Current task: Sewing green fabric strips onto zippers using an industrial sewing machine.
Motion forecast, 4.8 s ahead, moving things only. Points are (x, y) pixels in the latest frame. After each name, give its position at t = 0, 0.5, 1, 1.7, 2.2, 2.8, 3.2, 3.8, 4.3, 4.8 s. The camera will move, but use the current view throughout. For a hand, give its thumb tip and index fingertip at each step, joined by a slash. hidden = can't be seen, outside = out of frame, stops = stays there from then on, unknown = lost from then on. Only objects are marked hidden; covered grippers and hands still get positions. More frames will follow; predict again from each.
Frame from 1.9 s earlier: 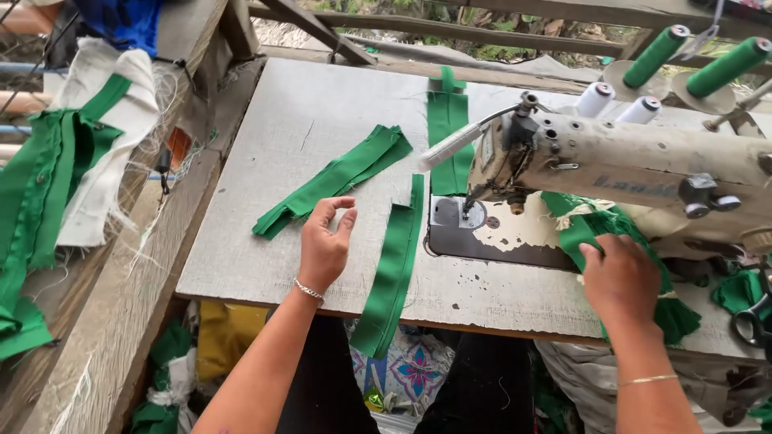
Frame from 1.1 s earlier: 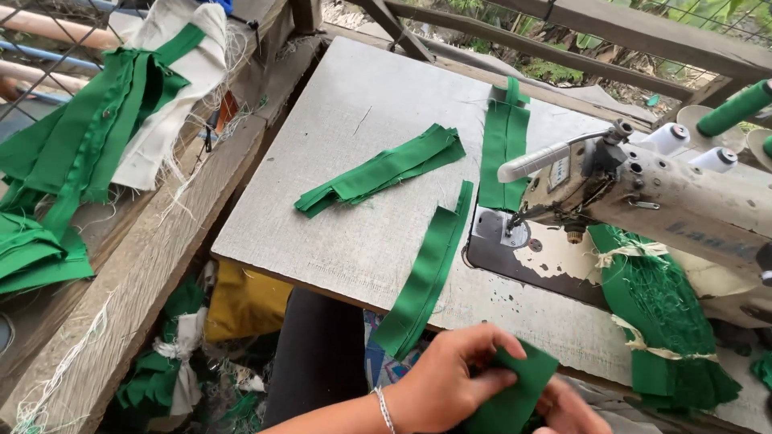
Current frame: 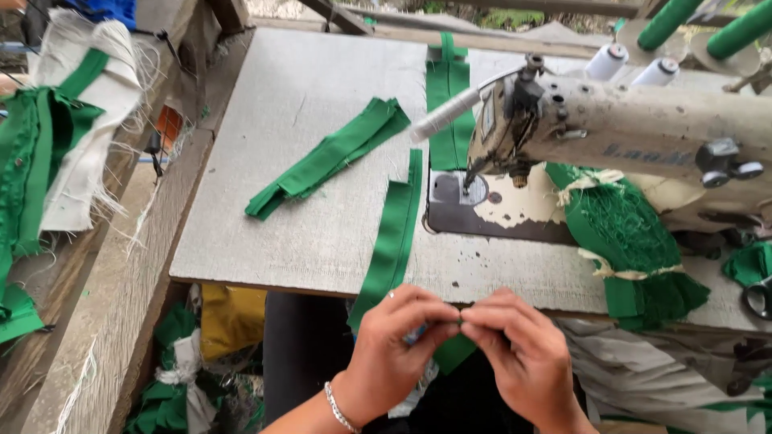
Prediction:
green zipper with attached fabric strip: (391, 245) (391, 245) (391, 245) (391, 245) (391, 245) (391, 245) (391, 245) (392, 252) (439, 276) (436, 267)
green fabric strip: (454, 347) (458, 318) (456, 318) (454, 311) (456, 324) (459, 350) (456, 341) (453, 330) (475, 346) (465, 281)
left hand: (455, 322)/(457, 317) (449, 304)/(443, 317) (453, 305)/(454, 308) (451, 300)/(450, 304) (449, 305)/(457, 298) (459, 320)/(460, 315) (423, 291)/(422, 287) (410, 220)/(417, 200) (456, 278)/(447, 247) (452, 276)/(450, 243)
right hand: (467, 325)/(466, 321) (468, 304)/(470, 326) (463, 306)/(456, 306) (461, 304)/(455, 302) (464, 309)/(466, 303) (477, 323)/(480, 320) (397, 260)/(399, 255) (475, 310)/(475, 310) (463, 280)/(466, 283) (455, 238)/(460, 238)

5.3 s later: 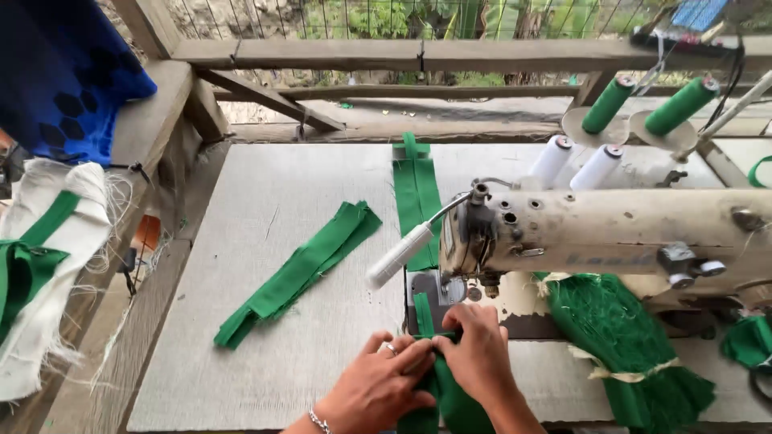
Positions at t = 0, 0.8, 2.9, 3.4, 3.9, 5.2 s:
green zipper with attached fabric strip: (422, 383) (421, 385) (423, 384) (424, 386) (425, 383) (442, 360)
green fabric strip: (460, 398) (460, 384) (463, 387) (459, 393) (452, 384) (495, 372)
left hand: (439, 400)/(431, 352) (435, 391)/(430, 359) (433, 379)/(433, 349) (432, 386)/(436, 348) (431, 386)/(434, 345) (448, 328)/(450, 297)

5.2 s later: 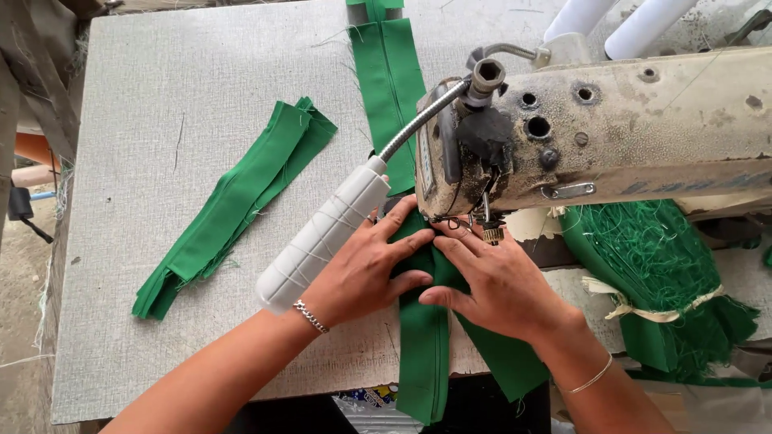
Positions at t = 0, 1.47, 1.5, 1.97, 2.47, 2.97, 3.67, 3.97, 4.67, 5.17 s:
green zipper with attached fabric strip: (423, 307) (421, 306) (421, 306) (421, 305) (418, 304) (415, 311) (417, 307) (417, 325) (415, 361) (421, 320)
green fabric strip: (489, 323) (476, 319) (476, 320) (476, 316) (475, 301) (475, 301) (467, 290) (459, 326) (460, 361) (456, 332)
left hand: (430, 274)/(432, 233) (431, 275)/(428, 201) (431, 275)/(429, 206) (431, 269)/(440, 218) (425, 268)/(428, 221) (425, 276)/(426, 229) (424, 276)/(428, 225) (437, 298)/(443, 267) (459, 430)/(476, 410) (427, 293)/(432, 252)
right hand: (423, 297)/(435, 240) (420, 297)/(435, 236) (420, 297)/(434, 235) (421, 297)/(430, 233) (721, 244)/(731, 226) (735, 238)/(724, 263) (468, 320)/(495, 309) (458, 383)/(481, 312) (458, 400)/(455, 338) (443, 375)/(439, 358)

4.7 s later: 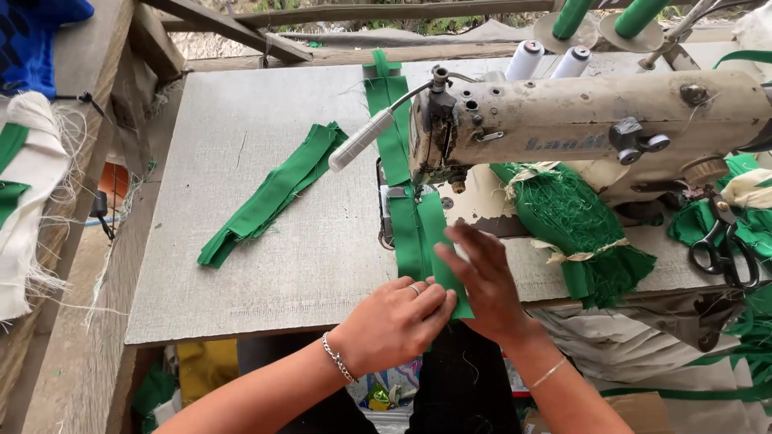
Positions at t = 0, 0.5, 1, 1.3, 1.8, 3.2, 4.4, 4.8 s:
green zipper with attached fabric strip: (413, 263) (417, 272) (418, 271) (416, 270) (409, 221) (408, 220) (406, 189) (406, 188)
green fabric strip: (442, 253) (441, 259) (443, 259) (441, 258) (435, 217) (431, 220) (429, 196) (431, 194)
left hand: (443, 310)/(454, 294) (422, 250)/(425, 222) (417, 252)/(426, 229) (415, 262)/(427, 236) (415, 250)/(419, 232) (416, 260)/(424, 241) (437, 232)/(429, 234) (434, 236)/(432, 236)
right hand: (443, 297)/(439, 250) (433, 299)/(430, 285) (437, 299)/(432, 288) (439, 306)/(435, 292) (436, 265)/(430, 259) (435, 279)/(436, 274) (430, 244)/(438, 226) (433, 244)/(434, 245)

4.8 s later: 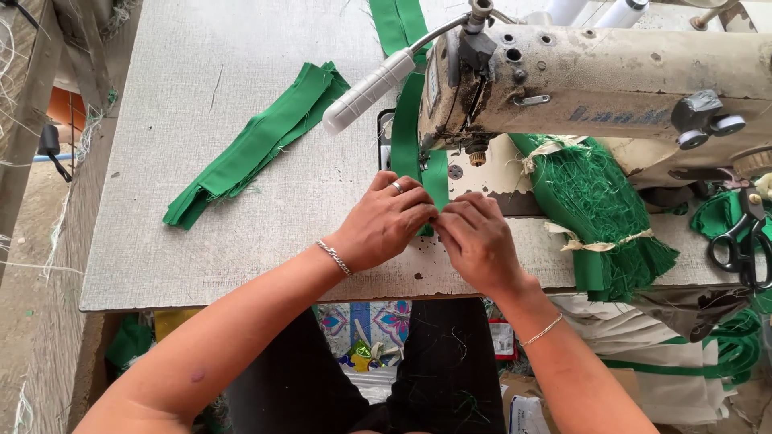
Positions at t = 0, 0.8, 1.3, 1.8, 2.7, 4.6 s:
green zipper with attached fabric strip: (408, 153) (411, 154) (410, 140) (406, 136) (395, 92) (389, 76)
green fabric strip: (437, 163) (442, 165) (438, 157) (434, 157) (411, 77) (411, 78)
left hand: (435, 212)/(433, 212) (416, 220)/(422, 202) (409, 219)/(420, 203) (410, 227)/(418, 208) (401, 193)/(402, 160) (292, 104)/(288, 111)
right hand: (434, 221)/(435, 223) (432, 226)/(432, 225) (437, 224)/(426, 214) (442, 215)/(429, 208) (457, 180)/(440, 158) (470, 177)/(469, 161)

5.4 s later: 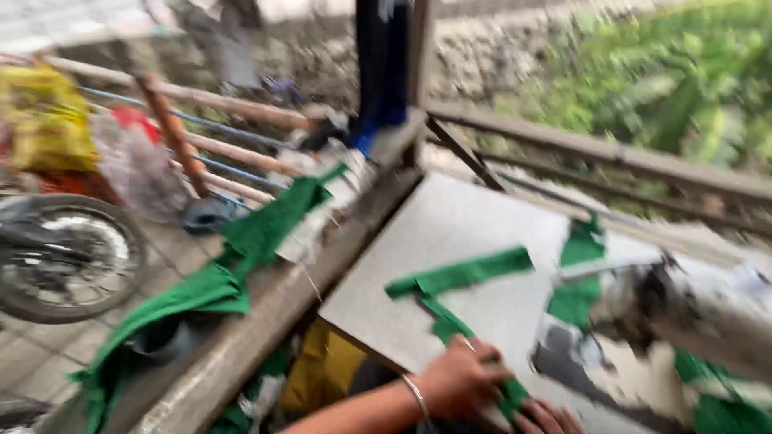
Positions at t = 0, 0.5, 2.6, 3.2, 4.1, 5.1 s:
green zipper with attached fabric strip: (475, 358) (487, 371) (495, 340) stops
left hand: (499, 399)/(509, 379) (491, 379)/(534, 352) outside outside (523, 421)/(519, 433) (527, 428)/outside
right hand: (523, 427)/(513, 408) outside outside outside outside outside/(533, 433)

